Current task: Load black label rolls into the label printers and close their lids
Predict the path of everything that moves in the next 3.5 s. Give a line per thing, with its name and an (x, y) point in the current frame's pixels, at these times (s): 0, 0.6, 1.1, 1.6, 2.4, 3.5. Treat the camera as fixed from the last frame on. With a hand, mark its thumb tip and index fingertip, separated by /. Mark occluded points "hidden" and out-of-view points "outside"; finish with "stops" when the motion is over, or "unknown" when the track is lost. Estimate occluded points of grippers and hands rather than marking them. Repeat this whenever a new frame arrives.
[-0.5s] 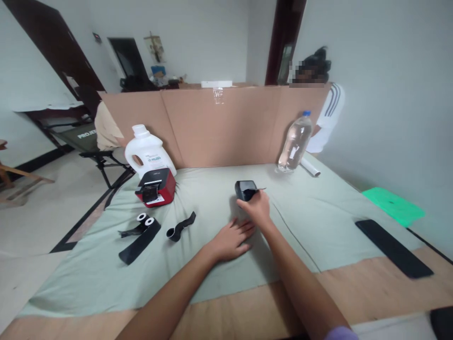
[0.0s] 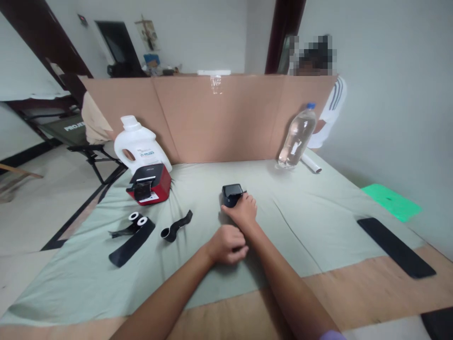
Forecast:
black label printer: (232, 195) (236, 203) (236, 206) (236, 204) (235, 203) (235, 208)
left hand: (245, 248)/(242, 253) (223, 220)/(227, 202) (221, 213)/(226, 198) (222, 213)/(225, 199) (224, 217)/(228, 197) (226, 220)/(226, 201)
right hand: (224, 207)/(241, 196) (228, 215)/(244, 206) (232, 219)/(244, 203) stops

